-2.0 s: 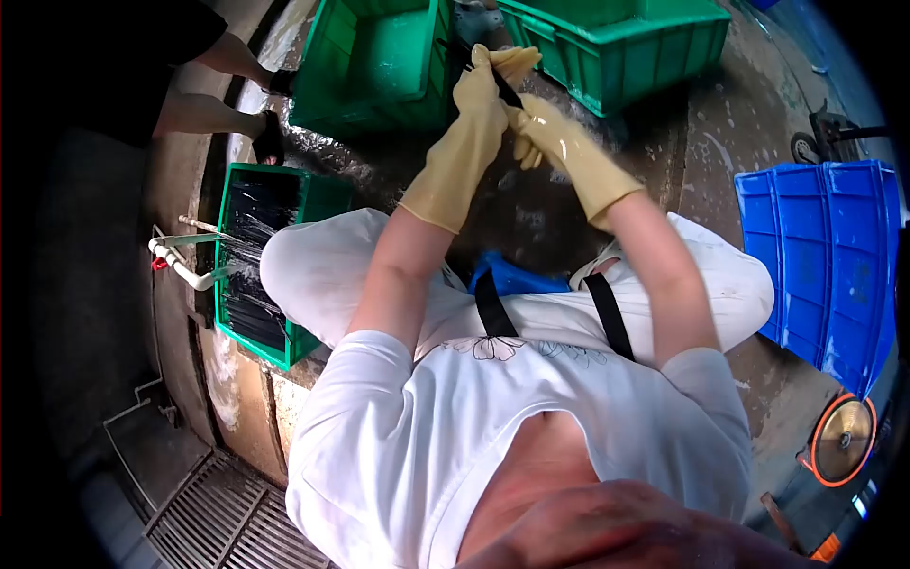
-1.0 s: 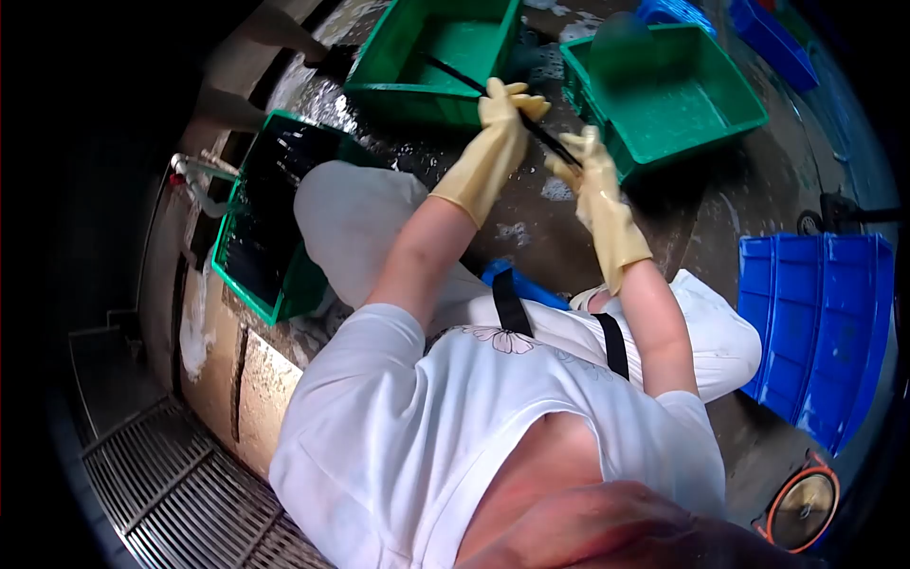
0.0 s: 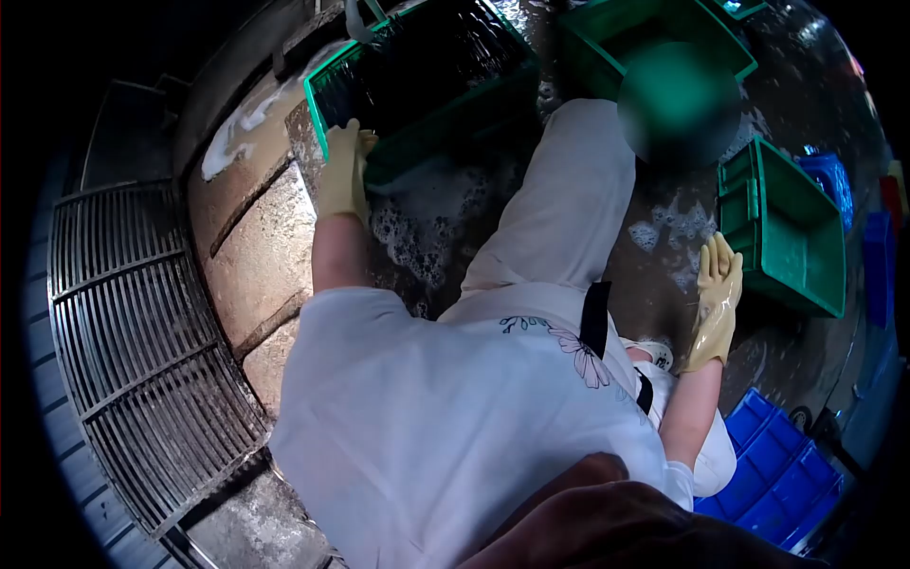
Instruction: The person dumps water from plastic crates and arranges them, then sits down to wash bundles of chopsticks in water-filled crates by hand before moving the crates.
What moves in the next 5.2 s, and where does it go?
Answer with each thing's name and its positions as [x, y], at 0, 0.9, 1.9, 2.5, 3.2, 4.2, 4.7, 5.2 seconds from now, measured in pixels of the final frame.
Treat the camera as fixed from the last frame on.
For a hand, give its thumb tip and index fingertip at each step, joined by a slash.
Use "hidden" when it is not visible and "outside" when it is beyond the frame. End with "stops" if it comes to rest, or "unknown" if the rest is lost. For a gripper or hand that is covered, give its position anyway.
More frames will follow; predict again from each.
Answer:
green plastic crate: [782, 228] [782, 228] [771, 242] [805, 292] [794, 313] [854, 283] [849, 317] [852, 303]
left hand: [351, 117]/[355, 119] [410, 87]/[389, 96] [508, 61]/[486, 46] [747, 198]/[732, 187] [739, 221]/[732, 213] [873, 291]/[866, 260] [838, 342]/[861, 323] [844, 191]/[829, 187]
right hand: [742, 255]/[721, 238] [719, 257]/[702, 251] [746, 279]/[758, 281] [889, 332]/[885, 328] [867, 252]/[860, 252] [873, 359]/[855, 355] [839, 402]/[822, 399] [866, 344]/[868, 339]

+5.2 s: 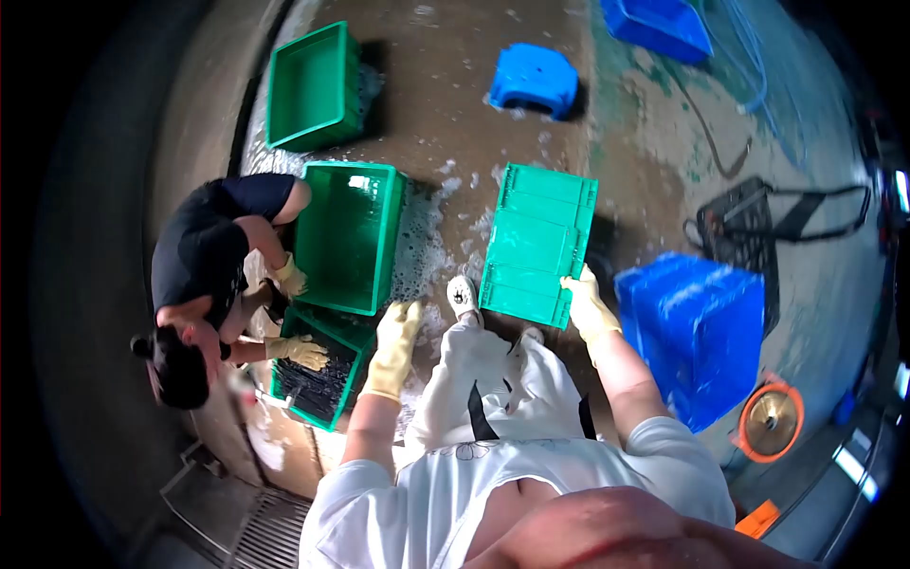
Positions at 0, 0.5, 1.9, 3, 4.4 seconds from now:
green plastic crate: [540, 245] [543, 118] outside [277, 18] [294, 42]
left hand: [416, 307]/[415, 309] [371, 409]/[370, 415] [450, 241]/[451, 257] [509, 65]/[522, 72] [402, 54]/[409, 60]
right hand: [560, 272]/[563, 263] [602, 132]/[587, 119] outside [289, 21]/[297, 39] [292, 8]/[293, 5]

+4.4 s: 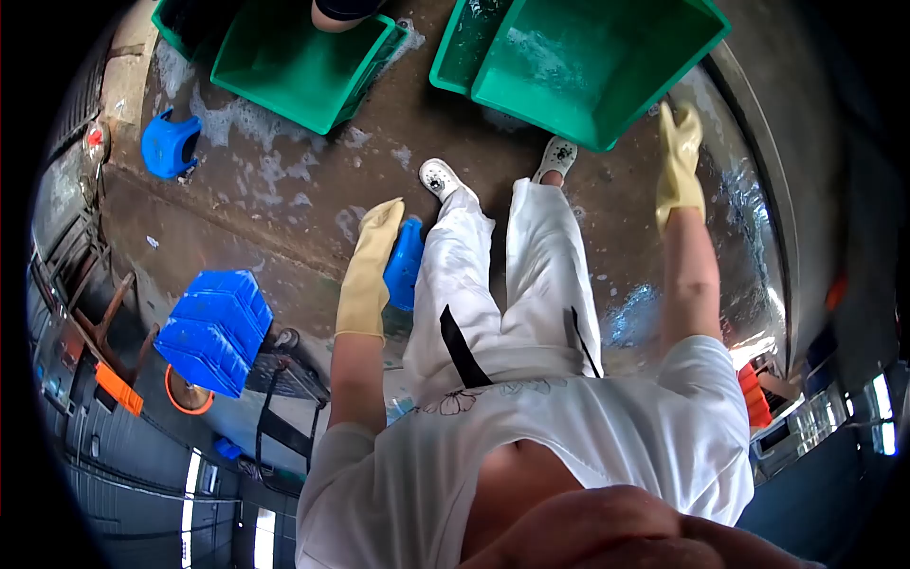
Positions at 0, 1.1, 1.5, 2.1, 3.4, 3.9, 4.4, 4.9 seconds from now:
green plastic crate: [597, 64] [639, 34] [585, 30] [592, 53] [611, 79] [610, 116] [601, 180] [589, 252]
left hand: [401, 204]/[402, 202] [486, 235]/[485, 235] [454, 253]/[450, 251] [518, 182]/[513, 186] [544, 125]/[541, 122] [571, 181]/[550, 170] [589, 235]/[570, 219] [692, 285]/[668, 234]
right hand: [662, 105]/[671, 110] [644, 74]/[684, 60] [589, 53]/[612, 30] outside outside [672, 31]/[670, 28] [659, 85]/[655, 75] [631, 168]/[622, 158]

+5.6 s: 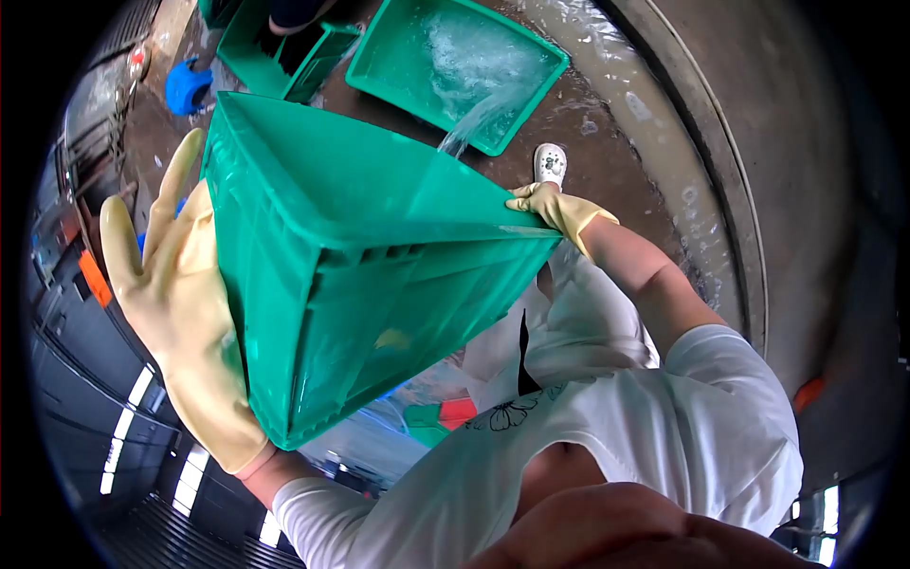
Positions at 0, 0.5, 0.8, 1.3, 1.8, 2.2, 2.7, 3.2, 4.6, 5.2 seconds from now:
green plastic crate: [355, 256] [413, 259] [427, 277] [476, 335] [460, 327] [452, 341] [454, 356] [457, 347] stops
left hand: [206, 214]/[197, 157] [345, 328]/[332, 323] [416, 342]/[399, 346] [479, 374]/[461, 388] [482, 373]/[462, 365] [464, 399]/[449, 391] [430, 384]/[421, 375] [426, 360]/[429, 354] [208, 269]/[220, 274] [134, 289]/[143, 295]
right hand: [504, 203]/[501, 201] [497, 213]/[502, 198] [550, 211]/[551, 197] [629, 257]/[630, 249] [646, 266]/[649, 264] [647, 254]/[653, 247] [492, 147]/[497, 137] [263, 227]/[272, 219] [109, 214]/[115, 202] [110, 170]/[113, 169]

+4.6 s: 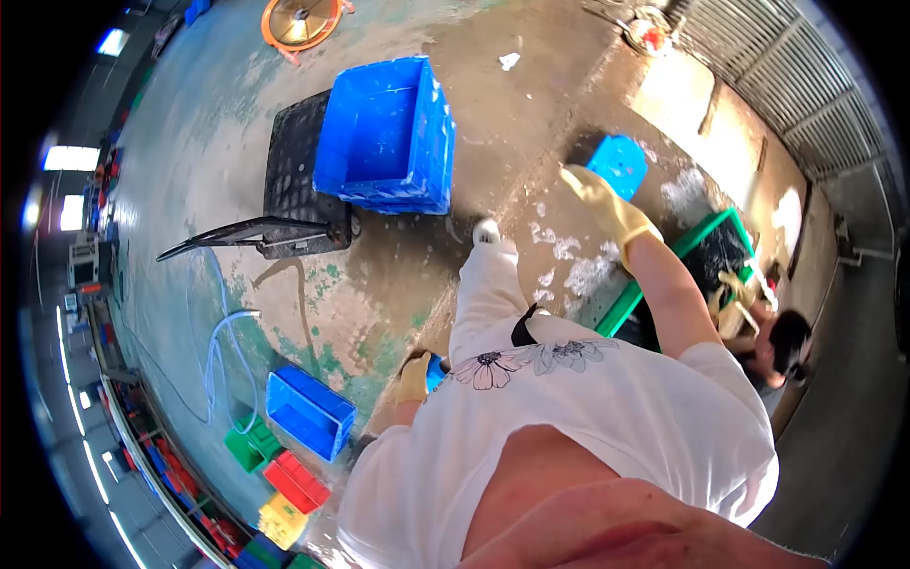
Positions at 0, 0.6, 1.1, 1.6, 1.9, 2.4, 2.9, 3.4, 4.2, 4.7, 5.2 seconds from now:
left hand: [426, 334]/[413, 333] [355, 85]/[340, 96] [394, 60]/[391, 57] outside/[355, 12] outside outside outside outside outside outside outside/[462, 6]
right hand: [562, 176]/[564, 173] [590, 112]/[584, 103] [625, 86]/[621, 85] outside outside outside outside outside outside outside outside

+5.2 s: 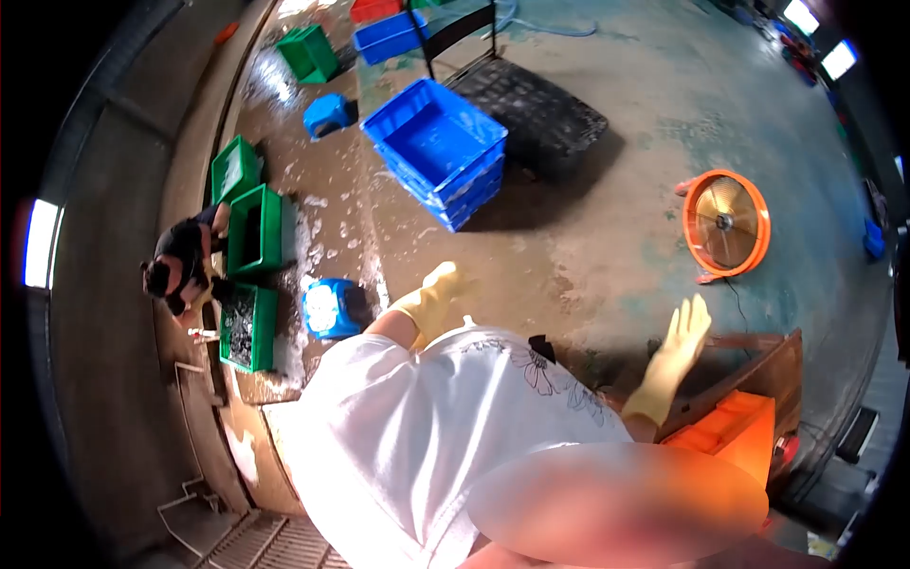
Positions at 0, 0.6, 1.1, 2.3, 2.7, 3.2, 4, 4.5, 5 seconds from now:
left hand: [457, 264]/[466, 262] [554, 210]/[548, 224] [534, 197]/[527, 199] [386, 376]/[387, 384] [396, 419]/[403, 425] [383, 392]/[393, 397] [362, 361]/[374, 366] [323, 354]/[332, 359] [347, 376]/[358, 381]
right hand: [707, 317]/[702, 299] [553, 118]/[514, 112] [557, 116]/[538, 122] [520, 222]/[529, 221] [421, 221]/[431, 219] [415, 215]/[426, 209] [350, 194]/[362, 189] [313, 192]/[320, 190] [325, 196]/[338, 190]

